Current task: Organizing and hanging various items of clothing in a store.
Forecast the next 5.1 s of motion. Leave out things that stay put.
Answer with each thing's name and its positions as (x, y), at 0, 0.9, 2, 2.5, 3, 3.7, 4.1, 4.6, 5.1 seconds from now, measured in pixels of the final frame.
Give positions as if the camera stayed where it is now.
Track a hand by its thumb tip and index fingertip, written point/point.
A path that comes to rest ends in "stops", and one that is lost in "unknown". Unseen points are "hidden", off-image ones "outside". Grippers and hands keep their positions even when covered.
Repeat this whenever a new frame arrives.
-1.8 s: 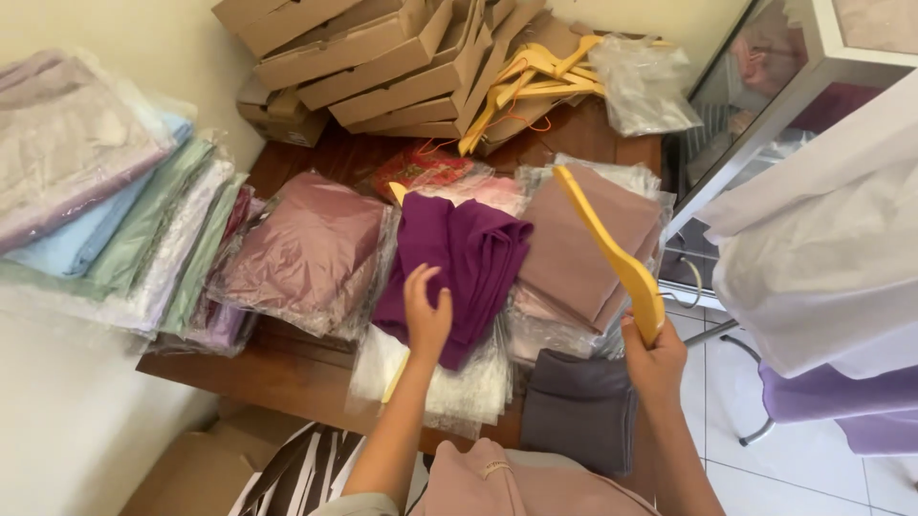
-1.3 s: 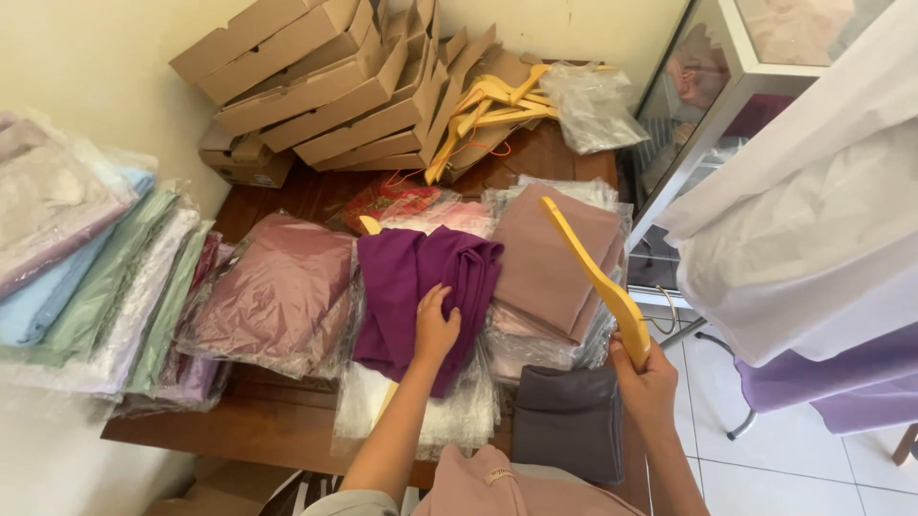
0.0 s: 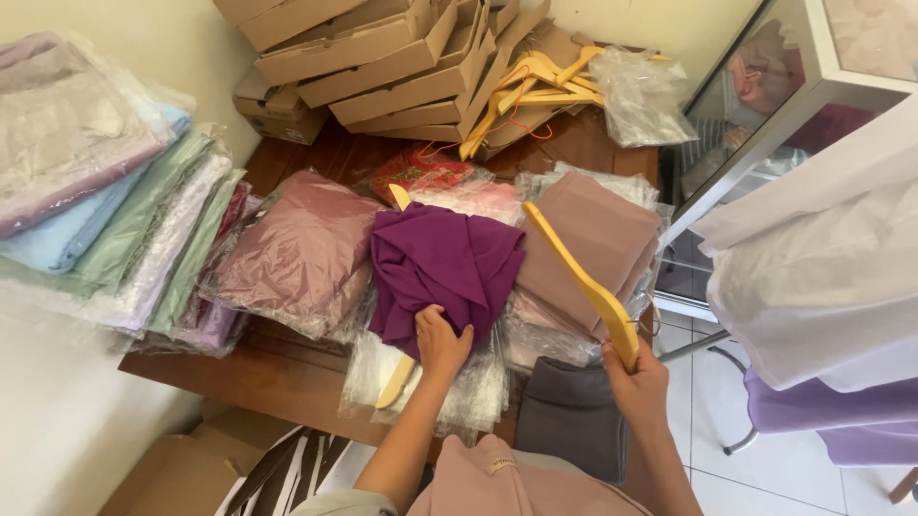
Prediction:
purple garment: (445, 269) (445, 290) (445, 300) (432, 291) (449, 270) (450, 280) (450, 287) (458, 268) (458, 289)
yellow wooden hanger: (617, 318) (700, 321) (555, 236) (507, 268) (599, 240) (631, 256) (673, 246) (626, 225) (581, 243)
left hand: (469, 326)/(439, 309) (527, 240)/(518, 235) (522, 271)/(527, 267) (474, 235)/(468, 236) (480, 211)/(474, 211) (439, 272)/(435, 270) (432, 273)/(430, 269) (435, 280)/(433, 276) (439, 286)/(438, 282)
right hand: (606, 349)/(610, 338) (690, 332)/(679, 322) (525, 256)/(559, 221) (494, 306)/(501, 262) (540, 270)/(559, 251) (595, 288)/(600, 263) (657, 250)/(676, 235) (594, 244)/(638, 232) (540, 264)/(568, 239)

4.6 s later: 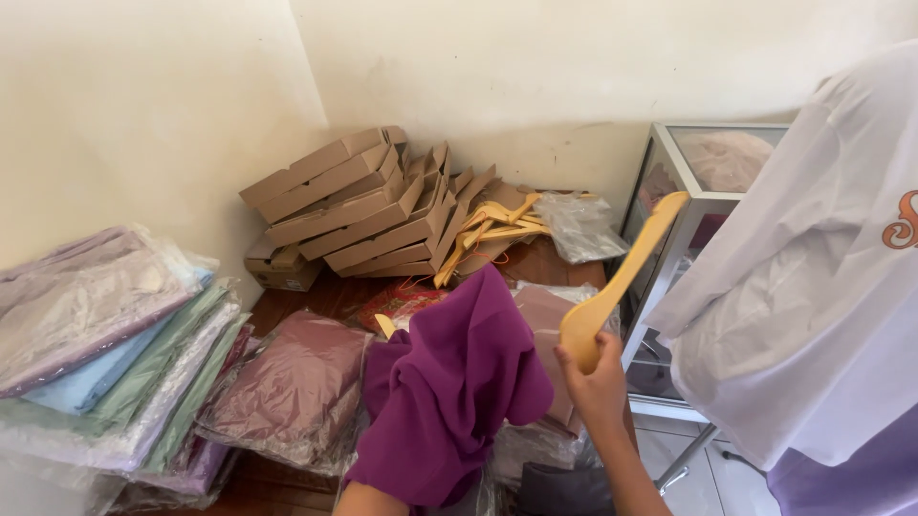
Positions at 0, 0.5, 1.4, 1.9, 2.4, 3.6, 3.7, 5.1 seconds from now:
purple garment: (448, 387) (450, 408) (493, 383) (492, 399) (505, 390) (511, 411) (513, 410) (482, 395)
yellow wooden hanger: (584, 330) (549, 350) (514, 382) (501, 387) (486, 392) (531, 344) (535, 346) (479, 288)
left hand: (428, 401)/(426, 398) (432, 406)/(431, 404) (428, 410)/(429, 407) (503, 338)/(502, 337) (471, 374)/(484, 357) (394, 367)/(429, 402) (410, 362)/(446, 392) (436, 394)/(458, 344)
right hand: (561, 349)/(595, 334) (517, 372)/(538, 347) (663, 259)/(650, 260) (524, 388)/(546, 342) (628, 300)/(619, 293) (536, 350)/(537, 333) (539, 353)/(539, 334) (557, 308)/(562, 290)

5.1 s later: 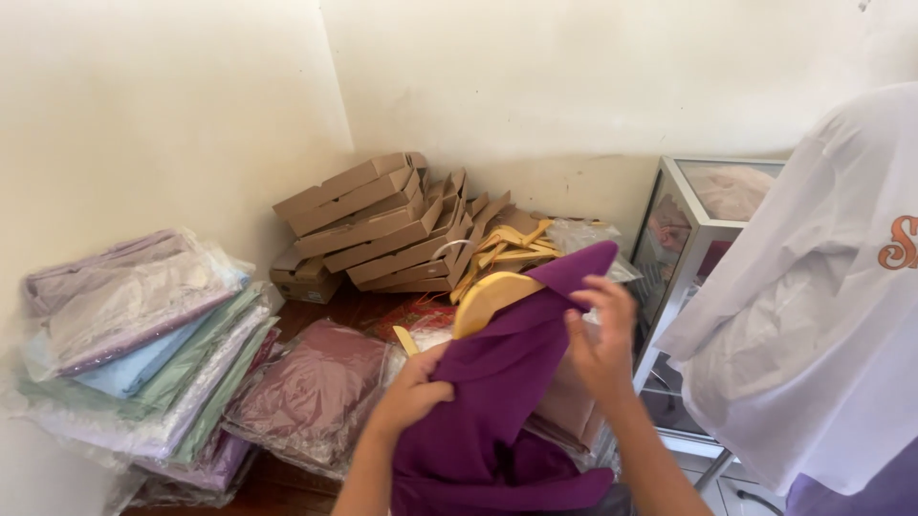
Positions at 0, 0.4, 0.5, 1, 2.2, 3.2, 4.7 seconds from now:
purple garment: (495, 394) (475, 408) (477, 410) (481, 419) (498, 410) (497, 428) (565, 312)
yellow wooden hanger: (495, 294) (485, 317) (488, 324) (487, 326) (525, 297) (565, 335) (734, 197)
left hand: (451, 393)/(473, 346) (413, 400)/(446, 365) (422, 398)/(447, 366) (430, 381)/(443, 348) (441, 374)/(443, 334) (419, 397)/(414, 375) (533, 448)/(530, 413)
right hand: (569, 313)/(574, 296) (595, 312)/(597, 286) (607, 313)/(604, 298) (621, 346)/(608, 328) (627, 331)/(624, 320) (629, 324)/(628, 334) (739, 353)/(745, 341)

